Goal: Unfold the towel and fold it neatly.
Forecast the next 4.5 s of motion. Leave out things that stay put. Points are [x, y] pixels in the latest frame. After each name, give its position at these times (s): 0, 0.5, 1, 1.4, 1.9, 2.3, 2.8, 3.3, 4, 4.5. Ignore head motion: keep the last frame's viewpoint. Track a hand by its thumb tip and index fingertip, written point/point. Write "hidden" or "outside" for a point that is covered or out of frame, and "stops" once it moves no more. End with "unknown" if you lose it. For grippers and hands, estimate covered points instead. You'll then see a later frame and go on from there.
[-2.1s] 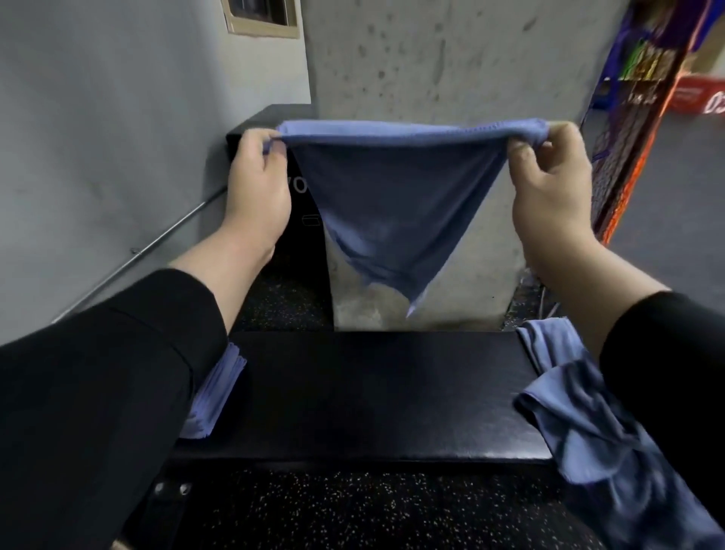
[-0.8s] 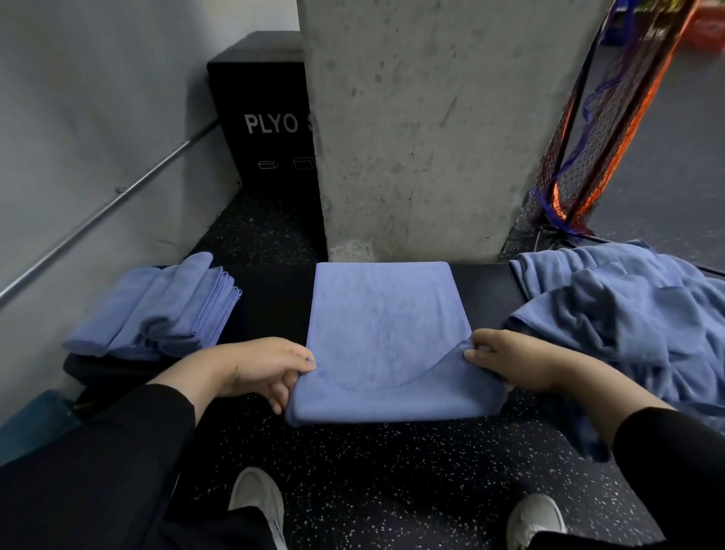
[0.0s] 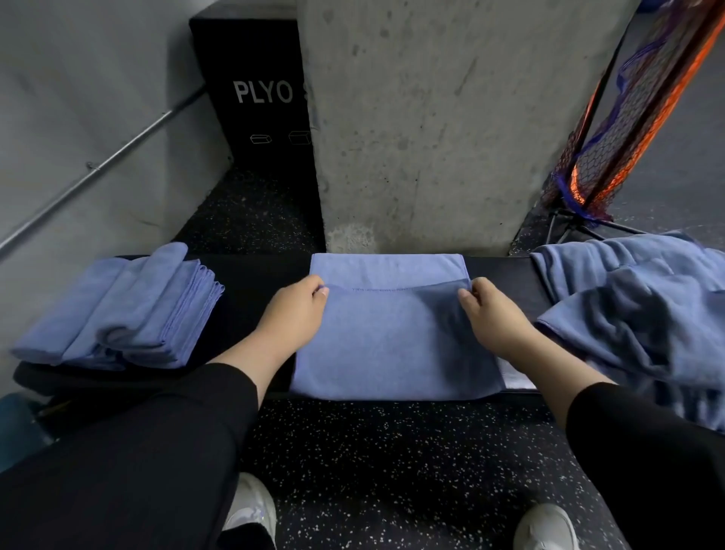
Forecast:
blue microfiber towel: [392, 331] [396, 339] [400, 325] [394, 331] [399, 354] [396, 352] [398, 348] [400, 351] [402, 312] [404, 323]
left hand: [321, 286]/[317, 302] [323, 331]/[307, 347] [299, 254]/[312, 273] [325, 281]/[322, 297] [314, 300]/[313, 319] [310, 278]/[305, 298] [315, 269]/[314, 277] [314, 282]/[321, 284] [247, 209]/[259, 217] [254, 233]/[266, 246]
right hand: [462, 287]/[471, 304] [475, 341]/[478, 355] [484, 253]/[471, 264] [464, 284]/[470, 305] [483, 312]/[482, 322] [476, 274]/[476, 293] [479, 274]/[483, 281] [458, 294]/[467, 291] [541, 220]/[566, 242] [534, 222]/[539, 231]

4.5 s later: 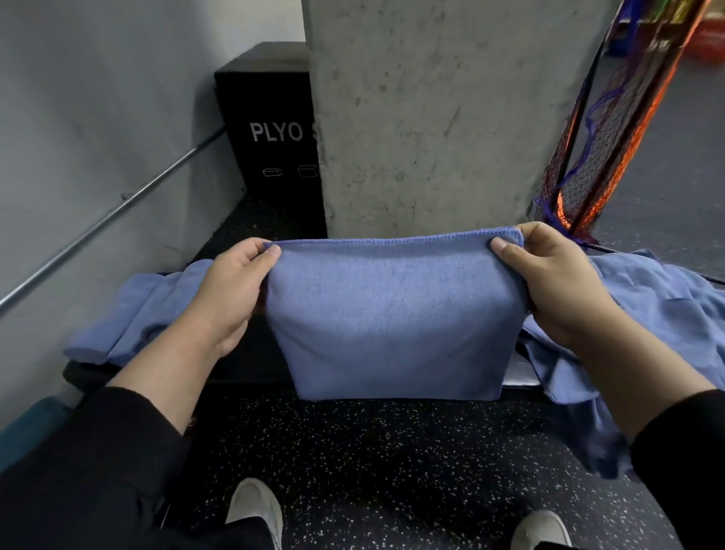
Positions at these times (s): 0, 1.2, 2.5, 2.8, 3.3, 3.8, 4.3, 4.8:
blue microfiber towel: [397, 318] [387, 329] [391, 339] [388, 331] [384, 331] [378, 329] [376, 316] [379, 313]
left hand: [277, 247]/[287, 257] [335, 354]/[335, 323] [301, 315]/[301, 328] [307, 295]/[303, 310] [357, 324]/[360, 301] [343, 330]/[344, 302] [325, 328]/[330, 317] [323, 360]/[333, 340]
right hand: [495, 237]/[500, 244] [433, 358]/[429, 334] [469, 300]/[464, 314] [455, 285]/[462, 302] [404, 304]/[408, 300] [391, 332]/[395, 304] [373, 335]/[382, 341] [378, 378]/[383, 356]

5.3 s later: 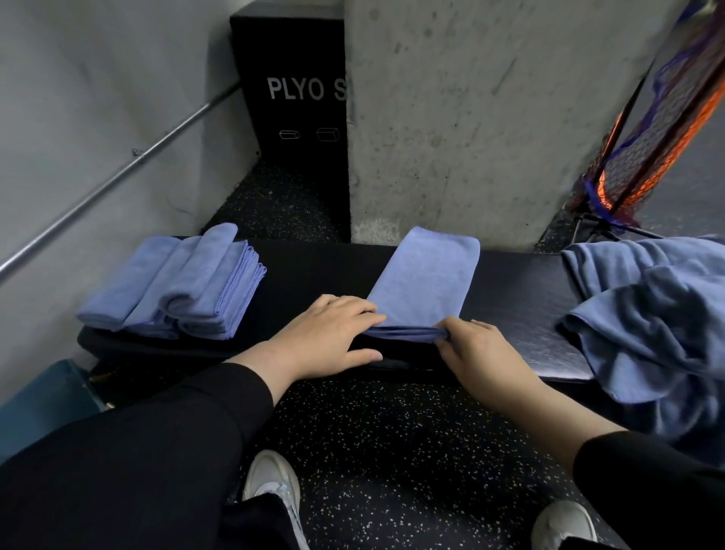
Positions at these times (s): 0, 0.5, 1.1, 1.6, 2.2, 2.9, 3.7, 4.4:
blue microfiber towel: [424, 286] [430, 313] [420, 308] [415, 308] [414, 311] [418, 313] [410, 306] [402, 280]
left hand: [380, 350]/[384, 312] [403, 324]/[401, 333] [379, 291]/[378, 265] [397, 298]/[402, 277] [396, 311]/[390, 288] [390, 314]/[377, 317] [401, 316]/[402, 282] [385, 266]/[383, 293]
right hand: [439, 338]/[438, 337] [460, 350]/[469, 350] [457, 287]/[451, 285] [435, 299]/[426, 288] [442, 345]/[433, 310] [443, 321]/[449, 308] [417, 328]/[415, 283] [426, 305]/[431, 295]

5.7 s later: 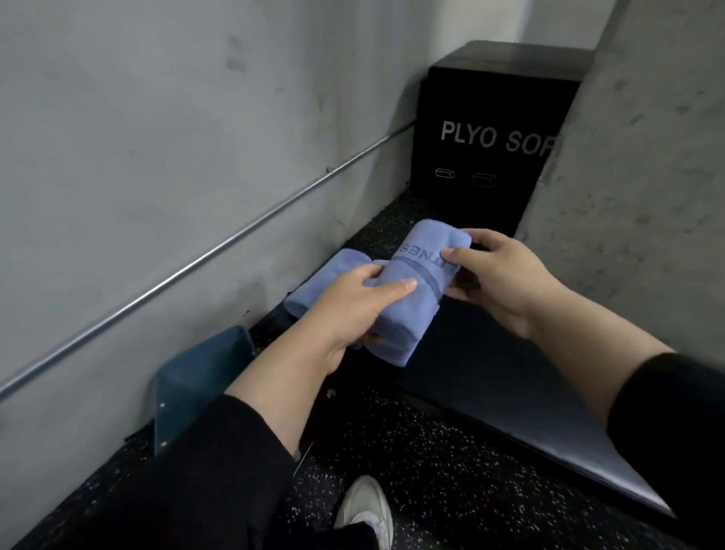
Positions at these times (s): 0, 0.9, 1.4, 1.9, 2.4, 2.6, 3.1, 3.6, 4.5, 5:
blue microfiber towel: [417, 278] [330, 266] [336, 272] stops
blue microfiber towel: outside outside outside outside outside outside outside [595, 417] [601, 395] [604, 401]
left hand: [416, 279]/[404, 274] [316, 276]/[304, 259] [315, 246]/[310, 237] [632, 290]/[618, 285] outside outside outside [668, 320]/[687, 337] [644, 303]/[619, 279] [706, 319]/[709, 346]
right hand: [442, 252]/[444, 237] [351, 250]/[348, 236] [379, 223]/[379, 220] [667, 393]/[655, 372] outside outside outside [687, 379]/[680, 381] outside outside

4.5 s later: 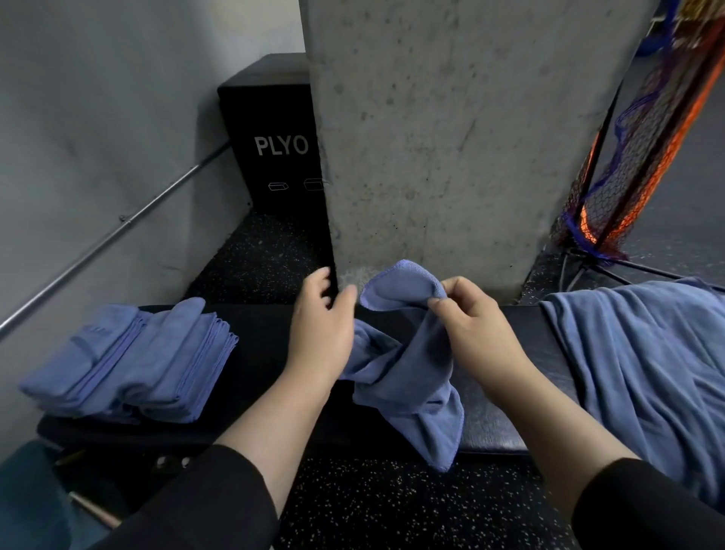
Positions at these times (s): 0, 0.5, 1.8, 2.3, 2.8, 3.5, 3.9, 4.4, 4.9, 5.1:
blue microfiber towel: [410, 357] [406, 361] [374, 363] [375, 370] [384, 218] [405, 317] [394, 400] [403, 431] [401, 397] [401, 395]
left hand: [349, 286]/[336, 269] [380, 288]/[388, 311] [311, 274]/[317, 295] [270, 306]/[261, 337] [236, 117]/[254, 107] [259, 268]/[267, 286] [298, 401]/[299, 427] [307, 427]/[307, 450] [319, 338]/[316, 359] [328, 355]/[316, 378]
right hand: [432, 298]/[430, 308] [413, 304]/[422, 329] [394, 325]/[442, 335] [483, 315]/[492, 342] [509, 93]/[493, 90] [553, 292]/[545, 309] [496, 414]/[521, 433] [487, 423]/[517, 446] [474, 345]/[478, 370] [465, 355]/[478, 380]

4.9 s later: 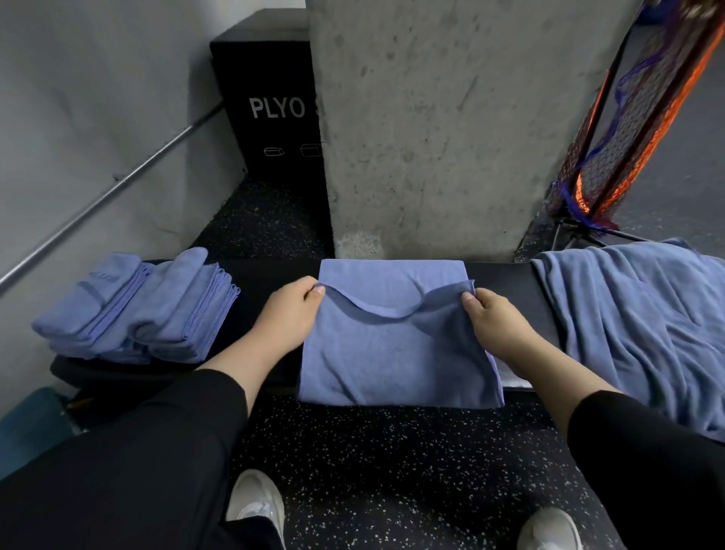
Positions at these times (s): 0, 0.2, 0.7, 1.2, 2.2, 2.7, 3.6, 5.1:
blue microfiber towel: [397, 337] [397, 336] [399, 347] [399, 333] [400, 350] [401, 342] [403, 351] [421, 362]
left hand: [319, 285]/[316, 305] [328, 303]/[316, 324] [322, 319]/[311, 345] [310, 256]/[309, 279] [308, 293]/[307, 307] [312, 273]/[305, 293] [324, 294]/[328, 291] [260, 233]/[258, 247]
right hand: [466, 292]/[469, 316] [458, 302]/[469, 325] [473, 332]/[486, 357] [475, 256]/[458, 272] [490, 283]/[478, 304] [473, 268]/[469, 287] [456, 291]/[463, 292] [589, 234]/[580, 242]

